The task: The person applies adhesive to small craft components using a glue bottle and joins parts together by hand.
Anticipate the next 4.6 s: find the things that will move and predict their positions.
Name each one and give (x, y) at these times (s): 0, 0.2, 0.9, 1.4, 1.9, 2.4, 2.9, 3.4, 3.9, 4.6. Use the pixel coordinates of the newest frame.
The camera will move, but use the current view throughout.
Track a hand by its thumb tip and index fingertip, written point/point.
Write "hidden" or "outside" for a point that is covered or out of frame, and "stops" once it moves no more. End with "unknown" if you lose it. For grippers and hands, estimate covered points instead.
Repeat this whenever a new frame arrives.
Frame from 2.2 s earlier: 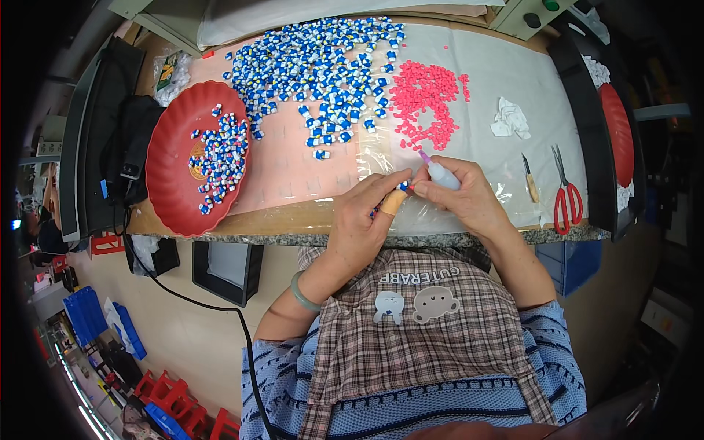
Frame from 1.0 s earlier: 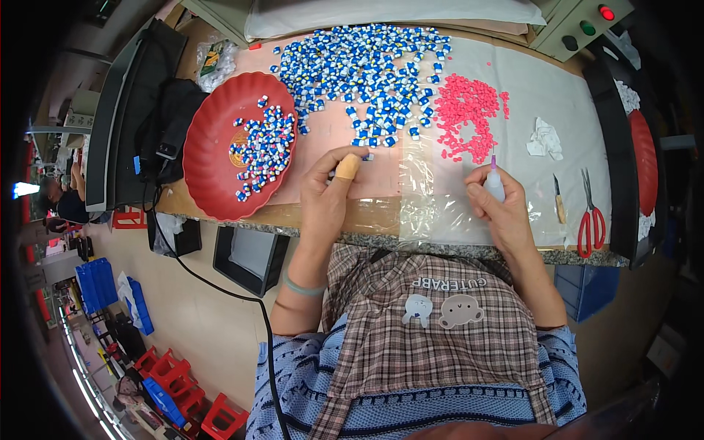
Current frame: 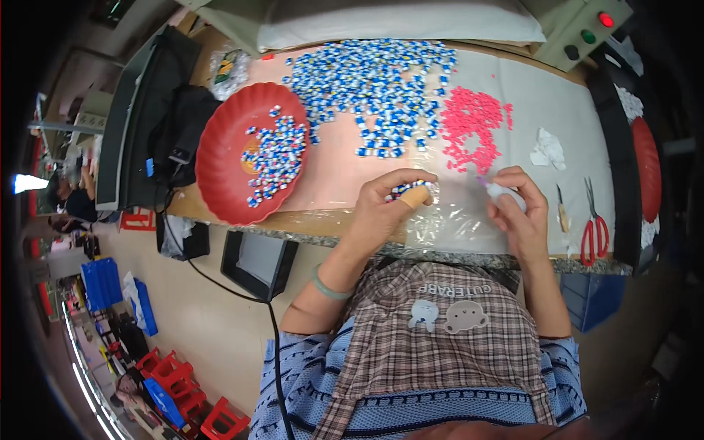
translucent glue bottle with purple nozzle: (505, 196) (515, 194) (516, 214) (510, 218) (504, 220) (524, 190) (494, 180) (475, 175) (504, 189) (505, 208)
bunch of small blue-and-white pieces: (400, 190) (412, 200) (426, 217) (425, 217) (425, 216) (418, 211) (415, 212) (416, 212) (422, 212) (431, 220)
small blue-and-white craft piece: (424, 184) (438, 195) (453, 207) (452, 208) (451, 207) (445, 202) (441, 205) (443, 206) (446, 207) (455, 213)
left hand: (424, 191)/(431, 179) (435, 203)/(446, 185) (450, 218)/(459, 201) (450, 217)/(458, 199) (449, 216)/(456, 200) (441, 213)/(450, 197) (436, 214)/(445, 199) (436, 214)/(448, 201) (440, 215)/(450, 201) (449, 221)/(458, 207)
right hand: (499, 198)/(498, 182) (503, 196)/(512, 174) (512, 214)/(525, 177) (499, 220)/(516, 184) (491, 221)/(508, 188) (517, 191)/(522, 175) (482, 180)/(485, 169) (474, 178)/(470, 163) (482, 194)/(483, 194) (484, 213)/(485, 211)

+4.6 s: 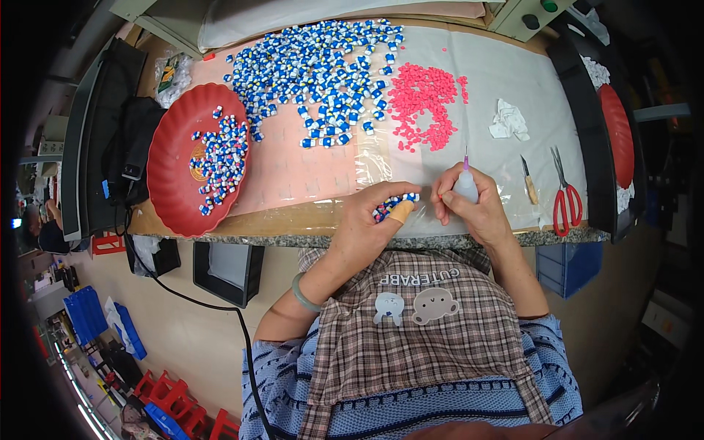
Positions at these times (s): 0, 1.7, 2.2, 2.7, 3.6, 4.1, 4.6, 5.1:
translucent glue bottle with purple nozzle: (465, 186) (451, 192) (456, 185) (463, 185) (461, 189) (472, 181) (481, 195) (473, 198)
bunch of small blue-and-white pieces: (386, 207) (389, 211) (363, 225) (206, 167) hidden hidden hidden hidden
small blue-and-white craft piece: (411, 197) (413, 201) (395, 198) hidden hidden hidden hidden hidden
small blue-and-white craft piece: (308, 143) (308, 143) (308, 143) (308, 143) (313, 147) (395, 188) (407, 195) (408, 196)
left hand: (406, 206)/(414, 190) (412, 211)/(420, 192) (381, 192)/(395, 185) (189, 148)/(205, 137) (318, 155)/(320, 142) (391, 195)/(396, 177) (404, 206)/(404, 185) (405, 207)/(406, 186)
right hand: (442, 193)/(444, 191) (423, 201)/(431, 179) (433, 191)/(433, 179) (439, 189)/(440, 183) (447, 190)/(444, 178) (459, 183)/(464, 167) (479, 193)/(487, 156) (470, 198)/(480, 160)

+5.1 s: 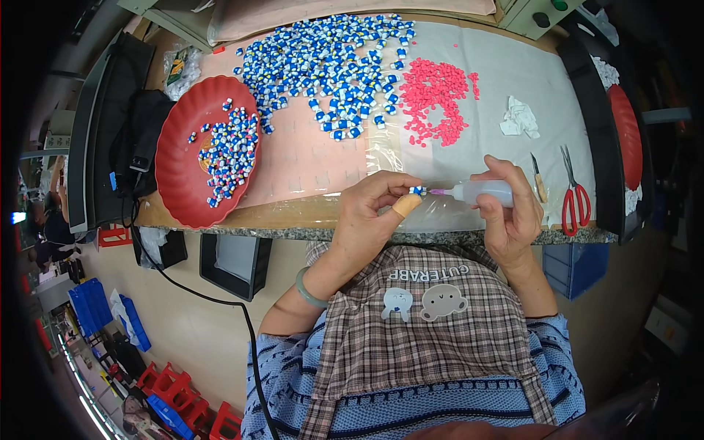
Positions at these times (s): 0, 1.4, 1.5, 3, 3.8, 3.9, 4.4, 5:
translucent glue bottle with purple nozzle: (484, 194) (459, 155) (457, 155) (457, 181) (459, 198) (459, 194) (460, 187) (466, 179)
left hand: (415, 201)/(416, 180) (408, 199)/(410, 180) (409, 200)/(410, 179) (418, 198)/(422, 179) (417, 200)/(422, 187) (417, 200)/(422, 187) (417, 197)/(422, 185) (374, 122)/(373, 112)
right hand: (481, 193)/(492, 155) (452, 157)/(454, 141) (452, 156)/(454, 140) (431, 188)/(430, 183) (430, 194)/(437, 196) (429, 195)/(437, 195) (430, 196)/(442, 178) (444, 184)/(447, 180)

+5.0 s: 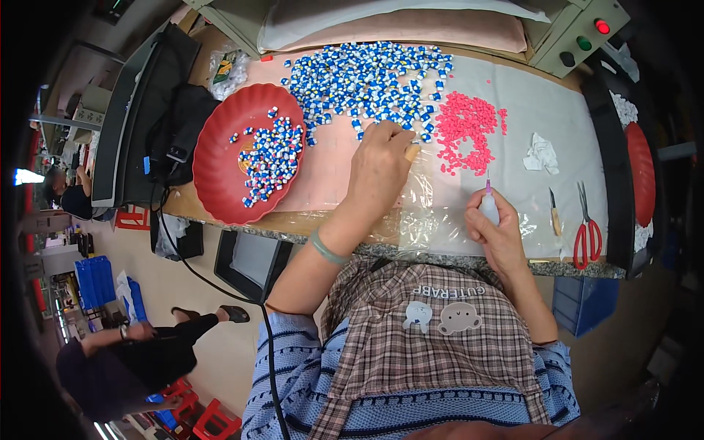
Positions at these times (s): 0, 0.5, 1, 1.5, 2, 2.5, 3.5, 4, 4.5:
translucent glue bottle with purple nozzle: (488, 208) (489, 205) (514, 199) (508, 217) (503, 219) (515, 215) (494, 180) (501, 186) (481, 205)
small blue-and-white craft piece: (420, 152) (423, 157) (448, 201) stops
left hand: (411, 148)/(411, 138) (423, 162)/(427, 150) (441, 202)/(449, 193) (441, 211)/(447, 199) (441, 212)/(448, 202) (439, 211)/(445, 200) stops
right hand: (468, 211)/(471, 207) (486, 209)/(486, 197) (514, 196)/(514, 178) (511, 215)/(517, 188) (501, 218)/(510, 190) (514, 212)/(521, 192) (491, 180)/(490, 168) (480, 188)/(482, 180) (457, 211)/(457, 205)

